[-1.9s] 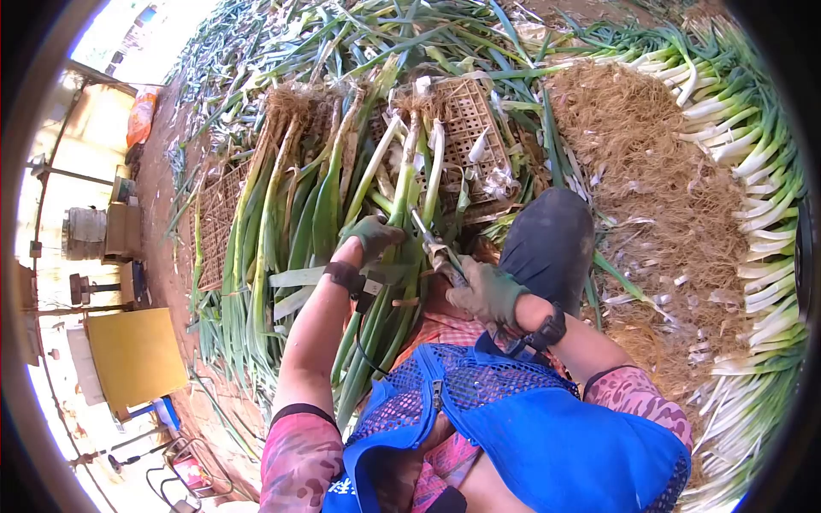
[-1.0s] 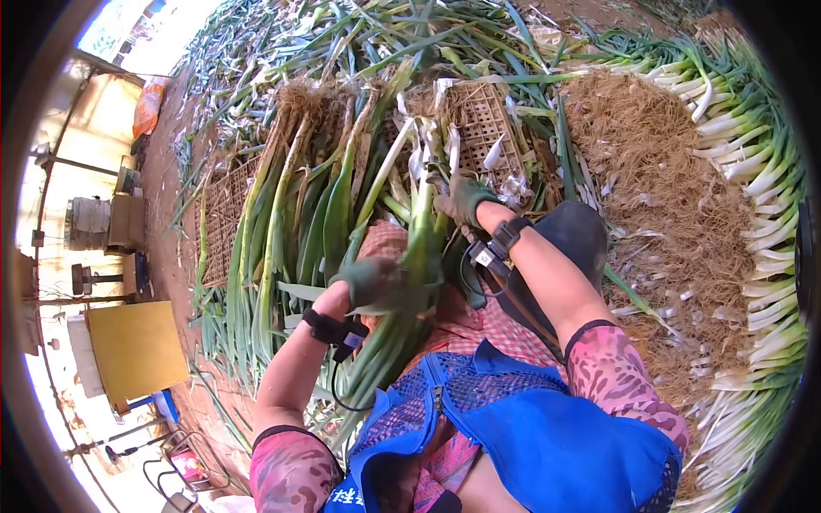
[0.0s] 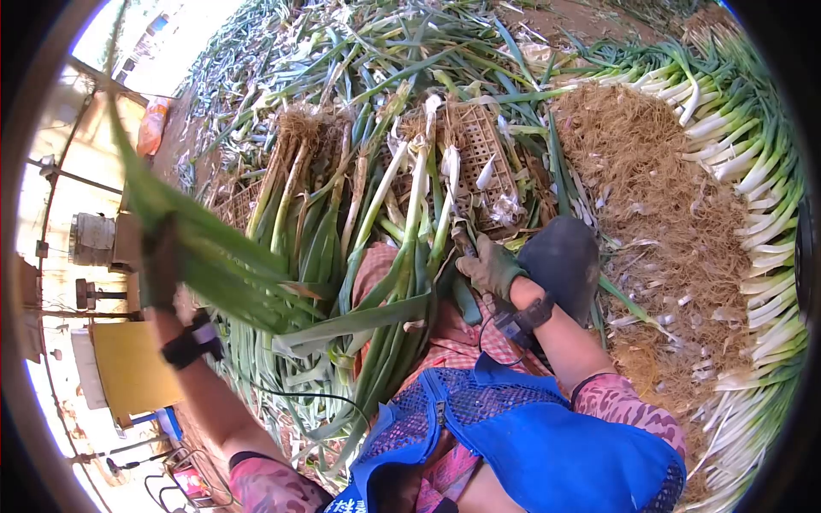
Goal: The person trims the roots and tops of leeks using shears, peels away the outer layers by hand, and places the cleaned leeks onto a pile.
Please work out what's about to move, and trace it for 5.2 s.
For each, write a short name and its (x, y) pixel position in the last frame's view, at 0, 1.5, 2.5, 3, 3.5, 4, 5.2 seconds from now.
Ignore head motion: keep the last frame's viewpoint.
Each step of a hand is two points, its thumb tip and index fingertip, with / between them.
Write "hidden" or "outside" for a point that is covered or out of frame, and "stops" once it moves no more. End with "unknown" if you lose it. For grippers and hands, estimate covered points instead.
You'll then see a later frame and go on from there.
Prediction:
metal air nozzle tool with hose: (464, 240) (440, 226) (442, 211) (432, 214) (457, 251) (464, 224) (465, 234)
leek with green leaves: (173, 224) (403, 238) (399, 239) (400, 240) (411, 245) hidden hidden
leek with green leaves: hidden (343, 242) (343, 242) (343, 242) (351, 235) (357, 215) (192, 227)
left hand: (174, 225)/(175, 217) (392, 247)/(390, 250) (399, 257)/(406, 256) (397, 262)/(404, 264) (367, 240)/(358, 243) (369, 228)/(360, 236) (164, 191)/(176, 171)
right hand: (461, 262)/(475, 251) (427, 230)/(439, 236) (436, 230)/(452, 220) (426, 226)/(444, 208) (454, 270)/(470, 251) (458, 248)/(468, 243) (463, 254)/(476, 239)

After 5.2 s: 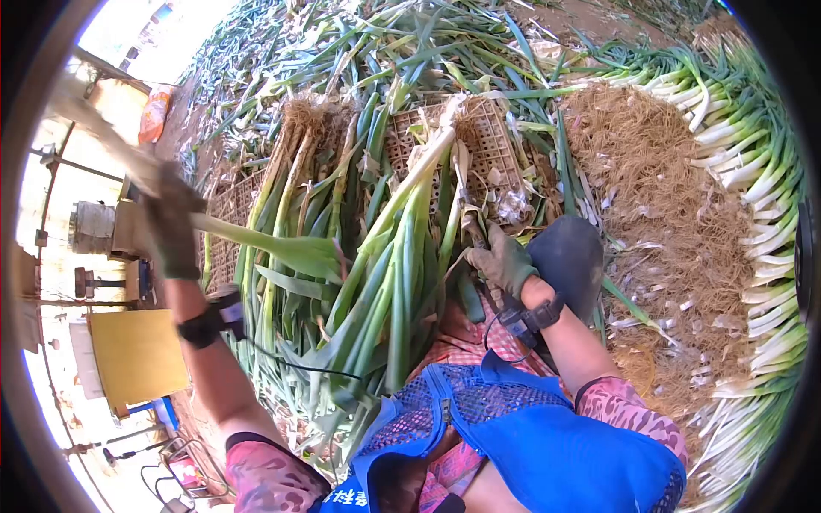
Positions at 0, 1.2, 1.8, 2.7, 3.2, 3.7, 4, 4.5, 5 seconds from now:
metal air nozzle tool with hose: (473, 231) (444, 259) (460, 257) (463, 196) (464, 230) (482, 238) (491, 225) (473, 259) (453, 294)
leek with green leaves: (192, 218) (386, 216) (423, 236) (432, 244) (430, 236) hidden hidden hidden hidden
leek with green leaves: hidden (346, 214) (346, 214) (346, 214) (335, 220) (328, 215) (335, 218) (355, 227) (418, 224)
left hand: (164, 180)/(176, 159) (382, 226)/(372, 224) (419, 240)/(416, 253) (429, 255)/(426, 273) (341, 228)/(333, 222) (337, 218)/(324, 213) (387, 202)/(381, 190) (402, 234)/(407, 225) (406, 220)/(402, 226)
right hand: (471, 251)/(484, 236) (447, 289)/(455, 270) (460, 285)/(468, 265) (454, 209)/(472, 204) (455, 249)/(469, 235) (472, 258)/(481, 243) (481, 251)/(492, 237) (464, 240)/(460, 225) (469, 340)/(479, 317)

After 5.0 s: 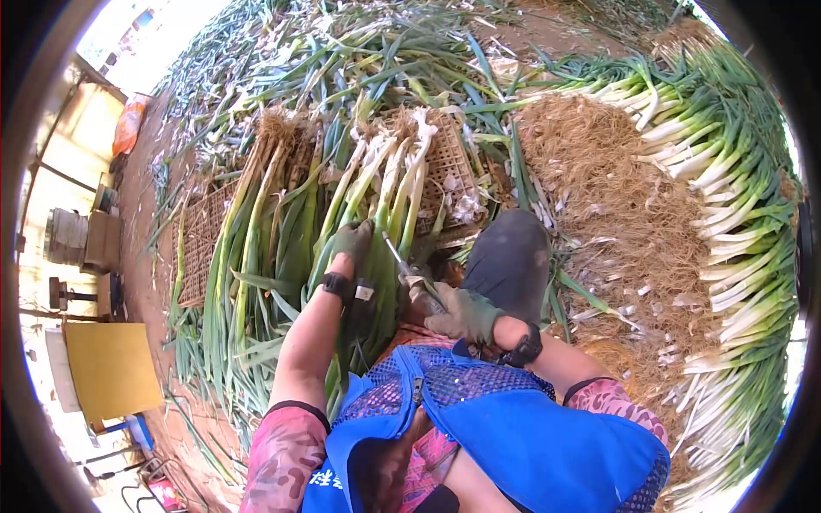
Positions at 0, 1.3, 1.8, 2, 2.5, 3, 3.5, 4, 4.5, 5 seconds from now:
metal air nozzle tool with hose: (413, 280) (416, 192) (417, 218) (407, 225) (428, 227) (428, 253) (421, 253) (416, 242) (413, 238) (397, 192)
leek with green leaves: hidden (306, 208) (307, 214) (307, 214) (249, 161) (391, 212) (388, 209) (385, 208) (362, 212) (364, 218)
left hand: (369, 220)/(365, 227) (396, 240)/(379, 248) (314, 241)/(303, 233) (315, 241)/(306, 232) (256, 206)/(264, 192) (384, 229)/(363, 207) (382, 228)/(370, 214) (383, 227)/(358, 200) (352, 228)/(352, 227) (352, 239)/(354, 240)
right hand: (430, 319)/(438, 301) (407, 200)/(424, 205) (415, 238)/(428, 230) (408, 251)/(413, 235) (427, 242)/(428, 243) (428, 282)/(432, 272) (426, 284)/(435, 273) (416, 266)/(429, 264) (415, 263)/(424, 261) (390, 200)/(405, 203)

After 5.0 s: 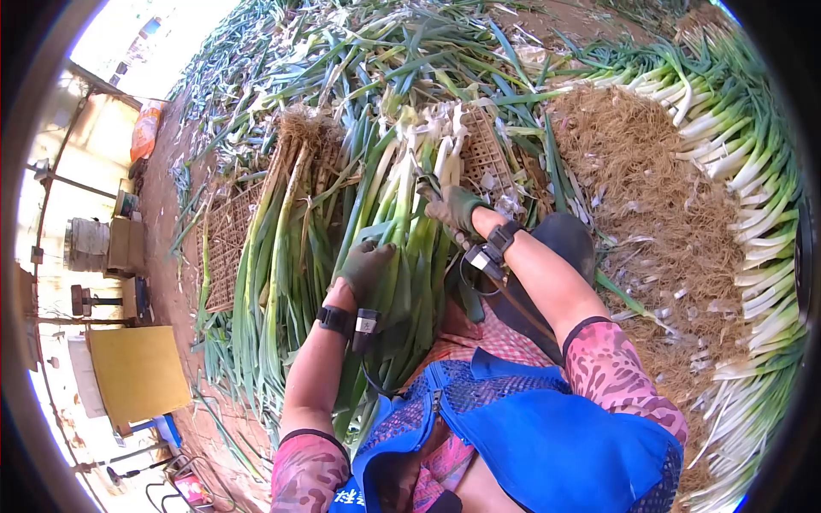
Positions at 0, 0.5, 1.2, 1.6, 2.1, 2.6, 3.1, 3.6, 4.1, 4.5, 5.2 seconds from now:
metal air nozzle tool with hose: (435, 196) (429, 196) (451, 225) (447, 267) (455, 266) (456, 261) (444, 220) (453, 187) (445, 244) (450, 250) (484, 255)
leek with green leaves: (283, 224) (278, 222) (309, 173) (391, 214) (421, 220) (418, 219) (411, 218) stops
leek with curved white stem: hidden hidden hidden hidden hidden hidden hidden hidden (287, 220) (289, 226) (308, 225)
left hand: (389, 248)/(390, 248) (309, 224)/(301, 221) (333, 182)/(325, 190) (390, 240)/(374, 238) (425, 238)/(407, 238) (419, 236)/(408, 239) (409, 231)/(405, 238) (408, 232)/(405, 241) (361, 235)/(362, 225) (302, 245)/(289, 236) (313, 252)/(301, 243)
right hand: (428, 206)/(443, 208) (428, 216)/(437, 196) (449, 242)/(452, 246) (461, 300)/(454, 283) (464, 301)/(466, 278) (461, 294)/(466, 280) (444, 239)/(456, 240) (441, 193)/(453, 201) (449, 269)/(448, 262) (455, 277)/(450, 265) (486, 284)/(488, 278)

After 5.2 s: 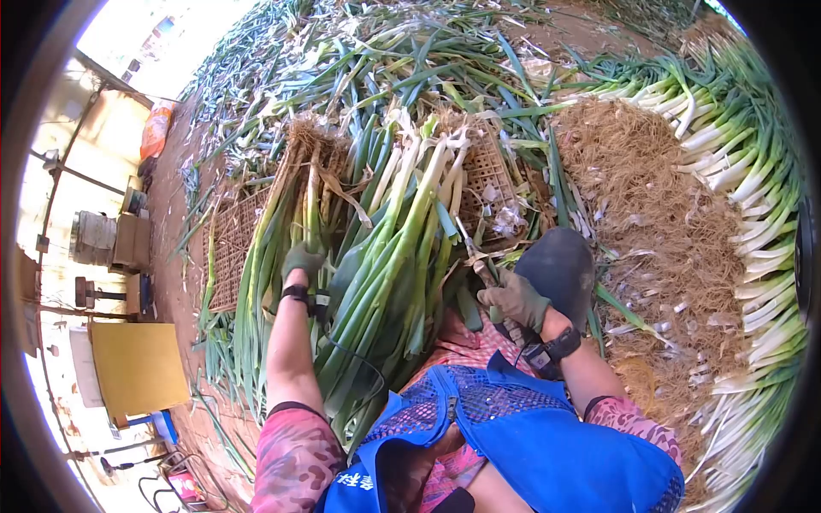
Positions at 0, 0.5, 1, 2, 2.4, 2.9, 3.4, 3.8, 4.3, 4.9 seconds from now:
metal air nozzle tool with hose: (481, 265) (464, 252) (412, 273) (363, 184) (376, 177) (422, 198) (446, 261) (447, 282) (463, 280) (459, 290)
leek with curved white stem: (312, 231) (352, 222) (363, 237) (383, 246) (469, 239) stops
small bunch of leeks: hidden (303, 253) (303, 253) (303, 253) (304, 257) (314, 218) (373, 223) (396, 216) (410, 222) (407, 218)
left hand: (316, 258)/(305, 248) (366, 243)/(362, 243) (371, 253)/(376, 245) (391, 288)/(377, 280) (311, 262)/(290, 246) (333, 241)/(313, 240) (372, 242)/(361, 239) (405, 220)/(390, 232) (416, 239)/(404, 241) (408, 224)/(403, 233)
right hand: (482, 294)/(484, 288) (464, 274)/(459, 265) (428, 307)/(417, 291) (360, 202)/(368, 198) (367, 178)/(367, 186) (420, 214)/(418, 210) (467, 296)/(465, 272) (457, 309)/(450, 293) (465, 305)/(465, 297) (464, 318)/(461, 308)

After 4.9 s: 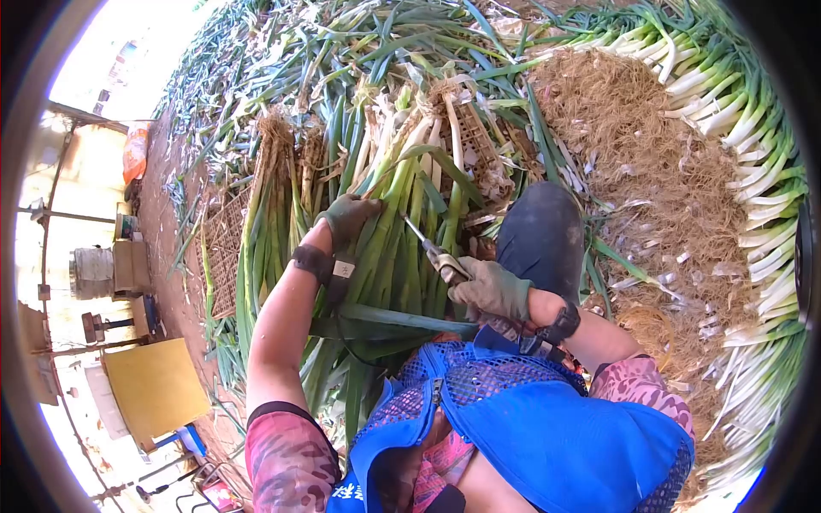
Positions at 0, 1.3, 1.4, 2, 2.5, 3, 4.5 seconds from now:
metal air nozzle tool with hose: (444, 262) (447, 236) (457, 240) (455, 207) (468, 153) (477, 168) hidden
small bunch of leeks: (382, 195) (386, 187) (390, 190) (410, 201) (429, 204) (427, 208) (382, 144)
left hand: (384, 201)/(382, 211) (384, 207)/(370, 207) (388, 203)/(373, 206) (415, 223)/(396, 229) (438, 246)/(413, 235) (437, 242)/(412, 234) (371, 180)/(374, 160)
right hand: (452, 290)/(449, 280) (461, 259)/(450, 246) (460, 271)/(453, 259) (455, 218)/(450, 225) (458, 160)/(452, 168) (464, 149)/(460, 160) (416, 140)/(399, 115)

